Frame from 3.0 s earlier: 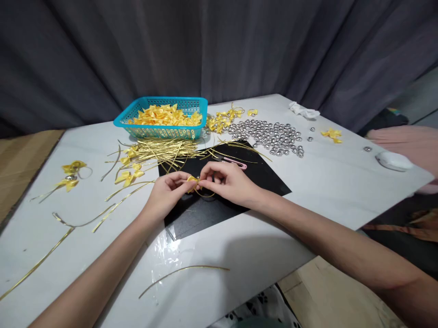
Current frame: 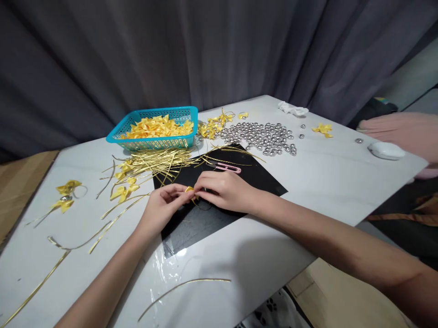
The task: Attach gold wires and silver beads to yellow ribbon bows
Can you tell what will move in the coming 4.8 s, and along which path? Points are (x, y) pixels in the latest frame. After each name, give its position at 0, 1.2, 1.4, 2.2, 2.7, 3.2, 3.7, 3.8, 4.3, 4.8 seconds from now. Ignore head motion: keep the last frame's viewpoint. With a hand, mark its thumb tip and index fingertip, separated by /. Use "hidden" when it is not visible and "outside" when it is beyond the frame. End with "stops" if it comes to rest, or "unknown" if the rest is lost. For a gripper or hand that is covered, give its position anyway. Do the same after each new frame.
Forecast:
left hand: (197, 192)/(193, 194) (195, 194)/(191, 194) (196, 196)/(192, 192) (192, 189)/(187, 194) (195, 194)/(189, 196) (196, 196)/(190, 195) (197, 196)/(188, 195) (196, 197)/(189, 195) (192, 194)/(186, 192) (189, 194)/(184, 191)
right hand: (198, 192)/(196, 195) (196, 194)/(196, 193) (196, 193)/(196, 193) (193, 193)/(195, 194) (194, 196)/(195, 196) (196, 196)/(197, 197) (195, 195)/(195, 195) (195, 195)/(196, 195) (192, 195)/(193, 197) (185, 199)/(193, 193)

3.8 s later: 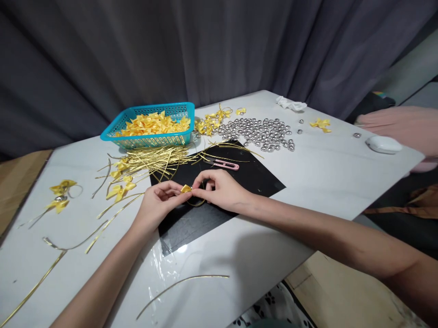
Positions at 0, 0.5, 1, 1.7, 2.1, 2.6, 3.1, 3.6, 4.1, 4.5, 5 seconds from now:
yellow ribbon bow with gold wire and silver bead: (186, 190) (184, 190) (181, 189) (181, 187) (182, 188) (185, 190) (193, 200) (193, 197) (194, 199) (198, 202) (200, 207)
left hand: (193, 195)/(186, 193) (189, 192)/(183, 189) (187, 191)/(181, 189) (188, 190)/(181, 190) (188, 192)/(182, 190) (188, 192)/(182, 191) (199, 197)/(195, 204) (196, 197)/(192, 202) (195, 197)/(191, 203) (197, 204)/(192, 208) (200, 209)/(197, 214)
right hand: (193, 192)/(193, 192) (189, 192)/(190, 194) (182, 197)/(191, 191) (186, 192)/(188, 188) (189, 193)/(189, 195) (185, 193)/(190, 191) (199, 197)/(198, 199) (198, 197)/(199, 194) (197, 195)/(195, 195) (201, 189)/(187, 190) (204, 189)/(210, 194)

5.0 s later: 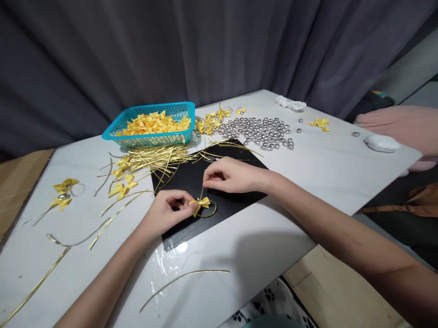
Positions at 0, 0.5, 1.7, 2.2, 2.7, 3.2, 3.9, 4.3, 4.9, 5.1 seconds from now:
yellow ribbon bow with gold wire and silver bead: (201, 204) (190, 189) (167, 173) (170, 178) (175, 178) (185, 184) stops
left hand: (201, 206)/(198, 211) (187, 188)/(186, 193) (161, 175)/(159, 178) (170, 177)/(167, 182) (173, 177)/(171, 182) (183, 183)/(181, 189) stops
right hand: (204, 187)/(210, 191) (199, 195)/(202, 203) (210, 181)/(215, 188) (195, 176)/(199, 178) (181, 189)/(191, 190) (194, 187)/(202, 188) (199, 185)/(203, 190) stops

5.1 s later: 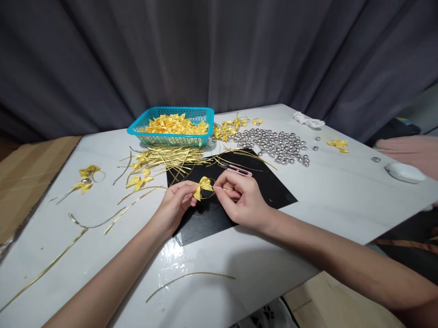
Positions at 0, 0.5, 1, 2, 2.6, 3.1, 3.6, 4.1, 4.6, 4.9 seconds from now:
yellow ribbon bow with gold wire and silver bead: (203, 187) (203, 189) (203, 190) (203, 191) (205, 191) (205, 192) (204, 194) stops
left hand: (201, 185)/(200, 192) (202, 187)/(199, 193) (201, 190)/(197, 195) (203, 192)/(195, 198) (202, 194)/(198, 199) (202, 193)/(198, 198) (202, 195)/(197, 201) (202, 196)/(194, 205) stops
right hand: (217, 189)/(219, 196) (215, 191)/(218, 198) (219, 195)/(220, 202) (222, 195)/(217, 203) (225, 195)/(218, 206) (222, 196)/(215, 203) (222, 197)/(213, 203) (219, 202)/(207, 205) (218, 206)/(207, 212) (216, 203)/(210, 208)

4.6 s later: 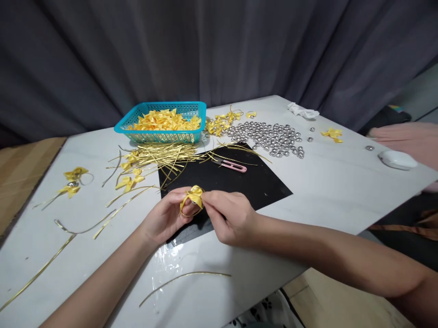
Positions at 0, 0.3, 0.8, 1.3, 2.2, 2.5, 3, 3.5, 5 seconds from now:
left hand: (193, 196)/(185, 206) (193, 195)/(185, 203) (193, 191)/(185, 200) (194, 191)/(185, 199) (193, 191)/(187, 198) (195, 192)/(187, 200) (193, 191)/(187, 201) (196, 192)/(193, 197) (193, 199)/(184, 207)
right hand: (209, 204)/(199, 211) (208, 201)/(201, 207) (209, 199)/(202, 206) (210, 199)/(203, 205) (207, 196)/(201, 199) (207, 196)/(200, 198) (207, 193)/(198, 195) (206, 193)/(196, 195) (213, 201)/(195, 207)

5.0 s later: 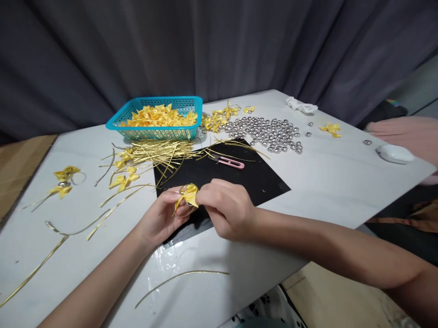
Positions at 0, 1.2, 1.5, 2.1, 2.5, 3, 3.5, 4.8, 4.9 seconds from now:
yellow ribbon bow with gold wire and silver bead: (188, 195) (187, 185) (191, 186) (196, 195) (199, 189) (198, 188) (197, 187) (191, 178) (191, 178)
left hand: (189, 198)/(179, 206) (185, 183)/(180, 194) (189, 186)/(187, 195) (199, 191)/(197, 198) (197, 188)/(197, 196) (195, 186)/(194, 194) (197, 185)/(193, 194) (190, 180)/(191, 184) (188, 179)/(189, 183)
right hand: (209, 199)/(190, 206) (196, 185)/(193, 185) (200, 181)/(196, 182) (195, 181)/(193, 188) (225, 130)/(227, 138) (242, 132)/(243, 127) (237, 129)/(239, 131) (198, 174)/(197, 175) (200, 175)/(200, 180)

